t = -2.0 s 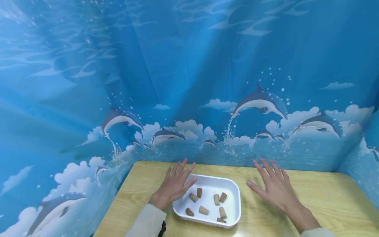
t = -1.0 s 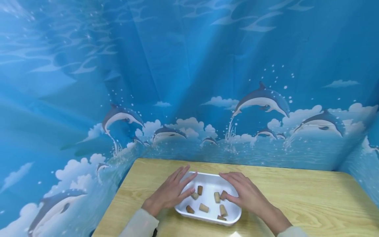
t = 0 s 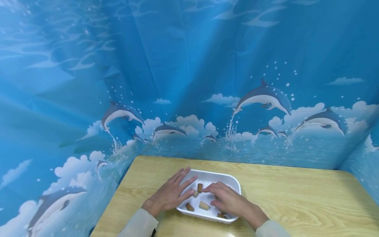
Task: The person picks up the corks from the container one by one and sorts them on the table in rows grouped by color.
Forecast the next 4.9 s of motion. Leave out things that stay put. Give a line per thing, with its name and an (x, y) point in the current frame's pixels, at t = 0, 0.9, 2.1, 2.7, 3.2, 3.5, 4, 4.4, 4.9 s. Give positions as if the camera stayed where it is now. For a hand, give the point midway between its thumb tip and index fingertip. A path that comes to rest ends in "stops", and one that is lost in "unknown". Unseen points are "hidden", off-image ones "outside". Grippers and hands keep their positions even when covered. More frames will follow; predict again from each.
light tan cork: (204, 205) (204, 203) (230, 188) (248, 190) (254, 196) (255, 199) (256, 203) stops
right hand: (205, 197) (204, 203) (229, 188) (247, 191) (252, 197) (254, 200) (254, 204) stops

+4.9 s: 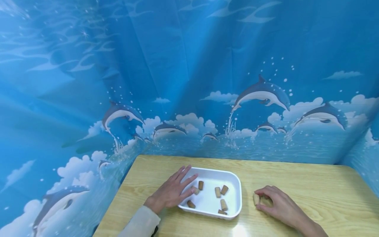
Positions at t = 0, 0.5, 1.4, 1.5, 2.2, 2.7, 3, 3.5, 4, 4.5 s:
right hand: (254, 200) (250, 196) (232, 187) (229, 186) (219, 188) (216, 190) (216, 190) (216, 193) (216, 191) (220, 187)

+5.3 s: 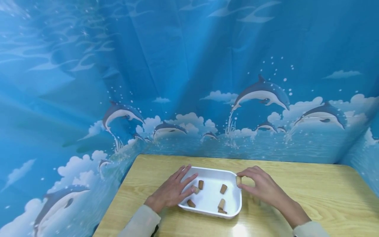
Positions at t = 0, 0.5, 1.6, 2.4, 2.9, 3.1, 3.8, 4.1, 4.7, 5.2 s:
light tan cork: (239, 180) (253, 186) (265, 198) stops
right hand: (237, 181) (252, 187) (264, 198) (264, 200) (264, 200) (263, 201) (264, 200) (262, 201) (261, 198) (254, 191)

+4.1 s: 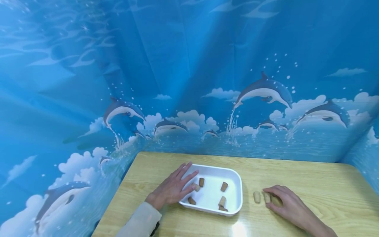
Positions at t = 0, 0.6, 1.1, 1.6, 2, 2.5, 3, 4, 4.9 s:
dark brown cork: (224, 186) (224, 186) (224, 186) (224, 186) (224, 186) (224, 186) (224, 186) (223, 183) (242, 179)
right hand: (262, 199) (262, 197) (255, 189) (241, 183) (230, 183) (224, 185) (222, 187) (222, 184) (240, 180)

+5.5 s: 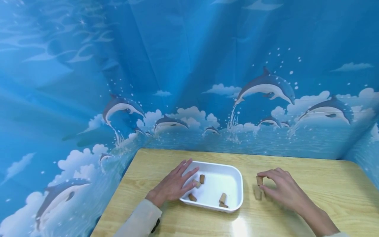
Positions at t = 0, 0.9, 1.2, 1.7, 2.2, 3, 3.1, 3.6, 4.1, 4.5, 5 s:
dark brown cork: (259, 180) (276, 190) (278, 193) (279, 196) stops
right hand: (258, 182) (275, 192) (277, 195) (277, 198) (278, 198) (277, 197) (277, 197) (271, 191) (255, 183) (242, 182) (228, 184)

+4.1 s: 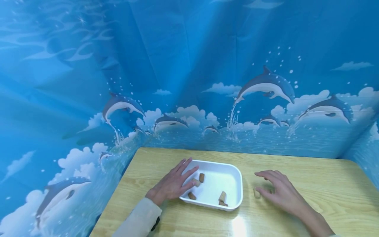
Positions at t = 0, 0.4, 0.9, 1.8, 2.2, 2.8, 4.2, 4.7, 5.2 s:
light tan cork: (223, 196) (223, 196) (223, 196) (223, 196) (222, 194) (224, 195) (222, 193) (222, 190) (228, 183)
right hand: (255, 181) (241, 181) (228, 183) (222, 194) (222, 197) (223, 198) (220, 197) (220, 192) (227, 186)

